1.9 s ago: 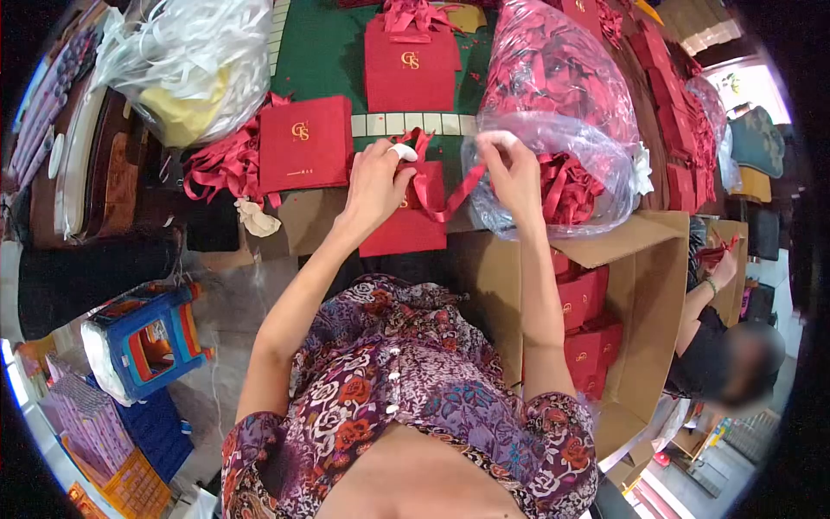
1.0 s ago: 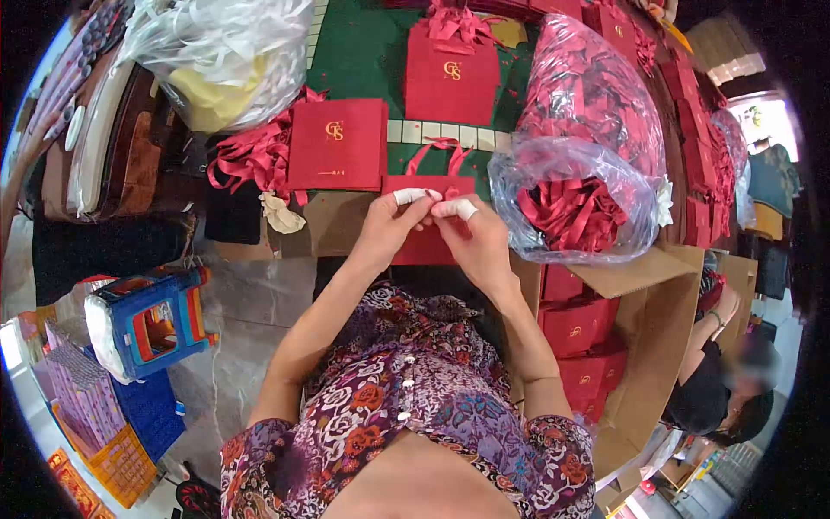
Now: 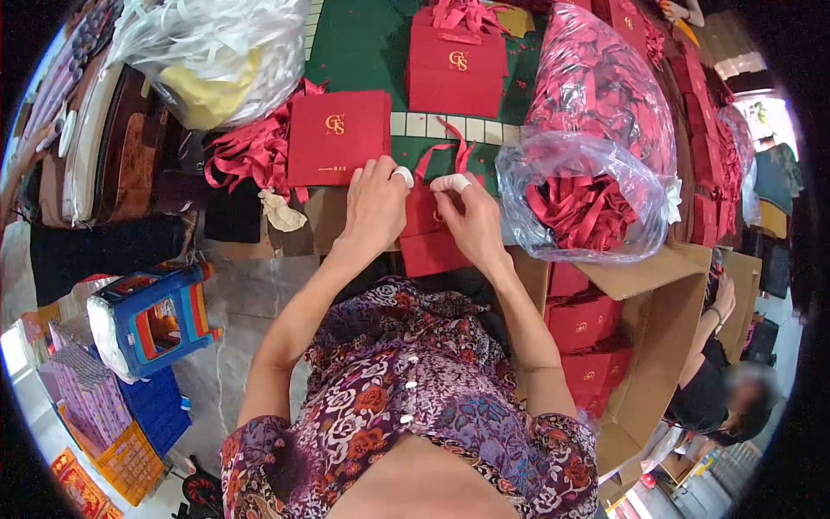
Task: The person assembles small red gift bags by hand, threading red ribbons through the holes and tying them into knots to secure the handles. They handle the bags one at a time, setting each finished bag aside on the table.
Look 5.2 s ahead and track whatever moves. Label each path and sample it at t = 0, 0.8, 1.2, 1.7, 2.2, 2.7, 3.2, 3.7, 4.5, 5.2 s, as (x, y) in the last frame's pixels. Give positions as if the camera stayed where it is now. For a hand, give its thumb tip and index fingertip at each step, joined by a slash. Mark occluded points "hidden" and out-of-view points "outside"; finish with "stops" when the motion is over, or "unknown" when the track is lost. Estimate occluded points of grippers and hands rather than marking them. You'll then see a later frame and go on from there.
red gift bag with gold logo: (434, 227) (466, 225) (465, 220) (469, 215) (457, 233) (455, 237) (450, 235) (450, 237) (448, 239) (441, 237)
red satin ribbon: (437, 197) (444, 205) (441, 197) (441, 198) (452, 206) (452, 231) (459, 244) (457, 245) (454, 244) (447, 252)
left hand: (402, 192)/(401, 183) (424, 202)/(426, 190) (427, 197)/(430, 188) (431, 200)/(432, 187) (443, 213)/(435, 201) (439, 209)/(434, 199) (434, 177)/(421, 160) (430, 181)/(417, 169) (423, 175)/(425, 164) (439, 177)/(430, 161)
right hand: (441, 194)/(439, 187) (456, 210)/(457, 202) (450, 202)/(452, 192) (450, 196)/(455, 188) (461, 195)/(459, 191) (445, 178)/(441, 182) (465, 156)/(472, 157) (481, 162)/(486, 159) (443, 171)/(444, 163) (452, 175)/(447, 169)

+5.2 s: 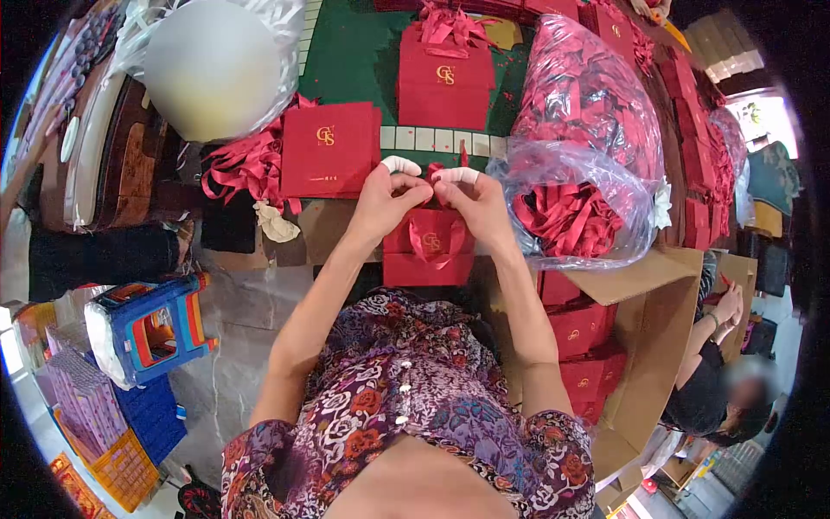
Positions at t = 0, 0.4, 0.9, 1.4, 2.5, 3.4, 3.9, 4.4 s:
red gift bag with gold logo: (429, 247) (431, 243) (441, 238) (429, 167) (434, 102) stops
red gift bag with gold logo: (328, 149) (328, 149) (328, 149) (328, 149) (333, 161) (426, 225) (431, 227) (436, 227)
red satin ribbon: (434, 261) (436, 260) (451, 210) (435, 125) (435, 70) stops
red satin ribbon: hidden hidden hidden hidden hidden (524, 212) (504, 196) (472, 179)
left hand: (426, 189)/(418, 173) (432, 190)/(421, 174) (415, 228)/(405, 191) (402, 153)/(394, 125) (351, 142)/(331, 114) (453, 208)/(449, 180) (471, 195)/(472, 190) (452, 174)/(451, 168)
right hand: (438, 186)/(434, 181) (442, 180)/(437, 179) (484, 130)/(476, 132) (500, 159)/(499, 142) (521, 204)/(527, 201) (519, 208)/(526, 206) (471, 218)/(475, 213) (489, 183)/(498, 171)

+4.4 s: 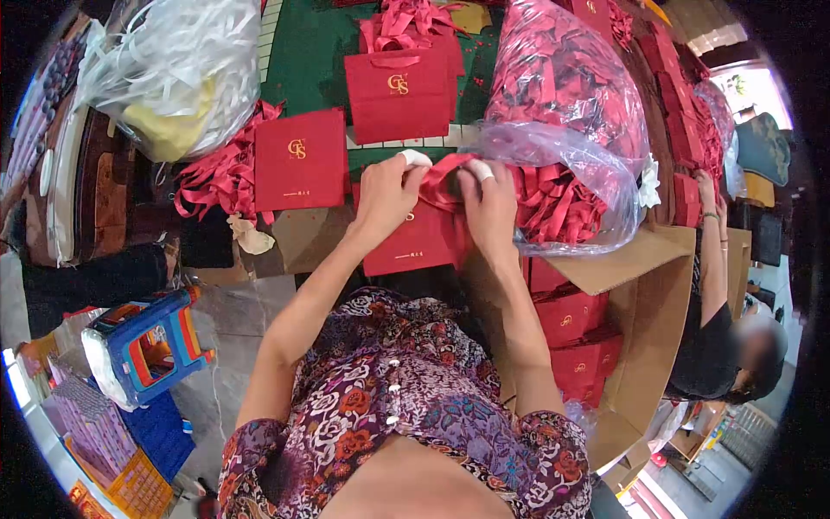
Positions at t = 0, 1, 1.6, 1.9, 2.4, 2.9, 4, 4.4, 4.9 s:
red gift bag with gold logo: (410, 226) (408, 223) (405, 235) (400, 234) (400, 232) (404, 235) (398, 242) (390, 234) (396, 226)
red satin ribbon: (444, 173) (449, 154) (423, 168) (425, 166) (421, 165) (421, 166) (430, 184) (424, 210) (435, 210)
left hand: (422, 169)/(421, 163) (408, 198)/(409, 182) (400, 205)/(395, 184) (391, 200)/(388, 185) (392, 199)/(392, 187) (395, 203)/(396, 187) (414, 229)/(406, 217) (396, 204)/(385, 189) (408, 205)/(404, 194)
right hand: (461, 176)/(471, 162) (455, 168)/(446, 161) (437, 190)/(442, 182) (442, 186)/(447, 179) (418, 199)/(423, 190) (409, 208)/(413, 195) (411, 177)/(412, 180) (454, 192)/(440, 177) (427, 184)/(427, 189)

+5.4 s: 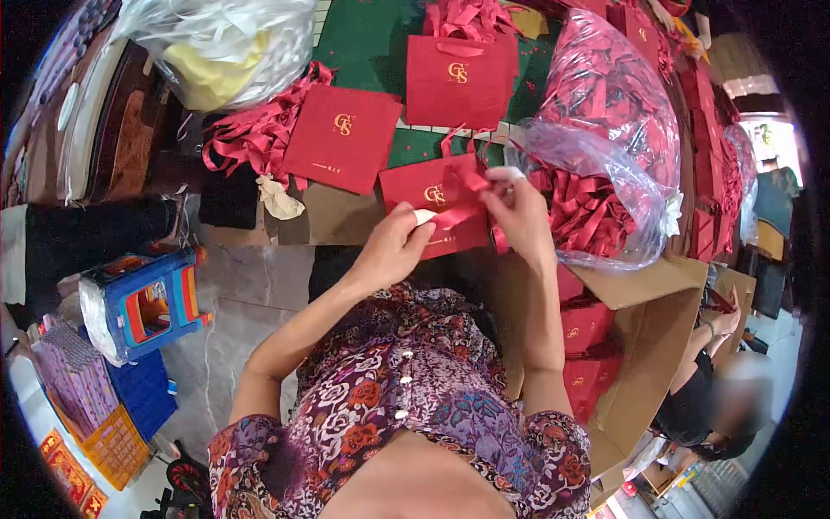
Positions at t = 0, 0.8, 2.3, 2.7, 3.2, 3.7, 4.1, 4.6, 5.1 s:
red gift bag with gold logo: (437, 206) (435, 206) (450, 216) (441, 220) (443, 226) (445, 224) (445, 221) (448, 197) (435, 215)
red satin ribbon: (456, 211) (465, 170) (440, 199) (451, 216) (460, 214) (457, 210) (460, 209) (470, 160) (462, 141)
left hand: (430, 224)/(437, 223) (391, 181)/(385, 165) (431, 200)/(417, 184) (430, 201)/(421, 186) (430, 180)/(418, 174) (427, 155)/(419, 143) (446, 155)/(439, 144) (435, 181)/(398, 133) (407, 219)/(398, 183)
right hand: (485, 196)/(490, 173) (427, 192)/(431, 181) (457, 168)/(455, 160) (432, 183)/(432, 185) (472, 132)/(477, 134) (463, 141)/(469, 141) (454, 146)/(449, 141) (488, 123)/(477, 123) (487, 92)/(479, 91)

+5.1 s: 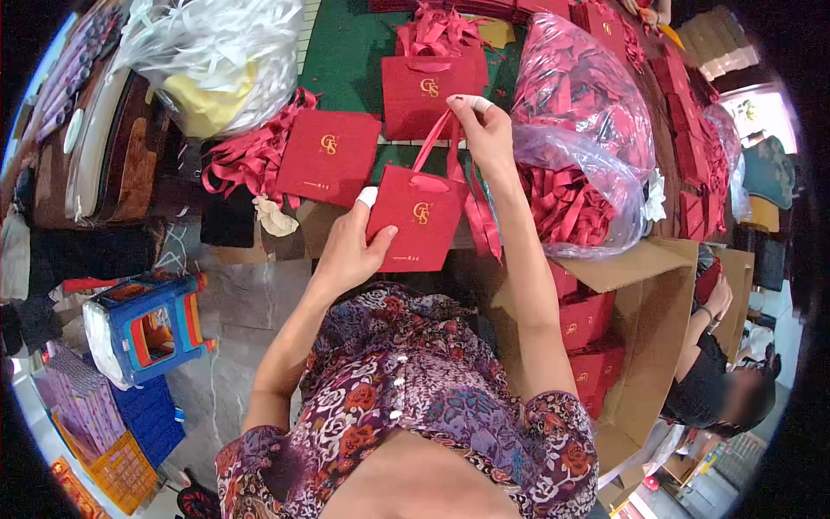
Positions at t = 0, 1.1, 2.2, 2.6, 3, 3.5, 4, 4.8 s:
red satin ribbon: (437, 149) (396, 139) (393, 142) (396, 144) (391, 146) (392, 152) (389, 153) (393, 167)
red satin ribbon: (482, 223) (469, 184) (473, 170) (475, 166) (473, 165) (473, 163) (472, 163) (469, 207)
left hand: (391, 225)/(380, 192) (445, 195)/(448, 191) (431, 198)/(432, 170) (425, 191)/(427, 174) (424, 191)/(431, 180) (430, 191)/(435, 177) (433, 193)/(433, 183) (435, 206)/(437, 200)
right hand: (455, 102)/(448, 102) (478, 184)/(483, 186) (465, 197)/(465, 193) (456, 194)/(459, 188) (453, 192)/(456, 185) (448, 194)/(454, 189) (454, 195)/(458, 189) (453, 191)/(447, 186)

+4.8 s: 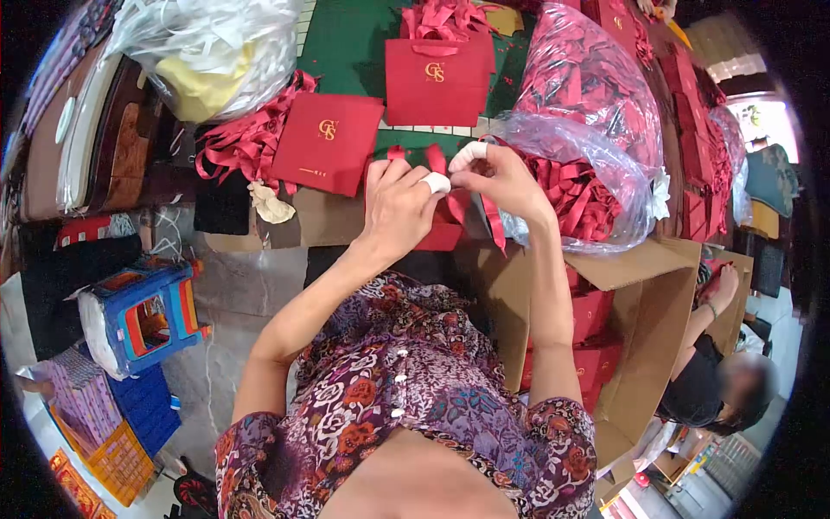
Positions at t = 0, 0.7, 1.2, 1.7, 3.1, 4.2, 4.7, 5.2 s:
red gift bag with gold logo: (420, 211) (429, 205) (421, 194) (421, 194) (424, 200) (430, 214) stops
red satin ribbon: (396, 153) (402, 136) (390, 132) (390, 132) (400, 132) (410, 143) (402, 147) (410, 143)
red satin ribbon: (473, 197) (473, 188) (469, 204) (433, 182) (472, 173) (454, 191) (451, 185) (445, 184)
left hand: (438, 195)/(440, 189) (446, 173)/(442, 163) (448, 184)/(445, 169) (411, 215)/(427, 213) (394, 167)/(393, 158) (418, 187)/(409, 179) (410, 176)/(400, 167) (413, 165)/(397, 150)
right hand: (457, 180)/(451, 175) (481, 134)/(477, 132) (468, 194)/(472, 201) (463, 178)/(477, 169) (414, 172)/(418, 164) (419, 173)/(419, 172) (469, 131)/(469, 134) (446, 150)/(451, 148)

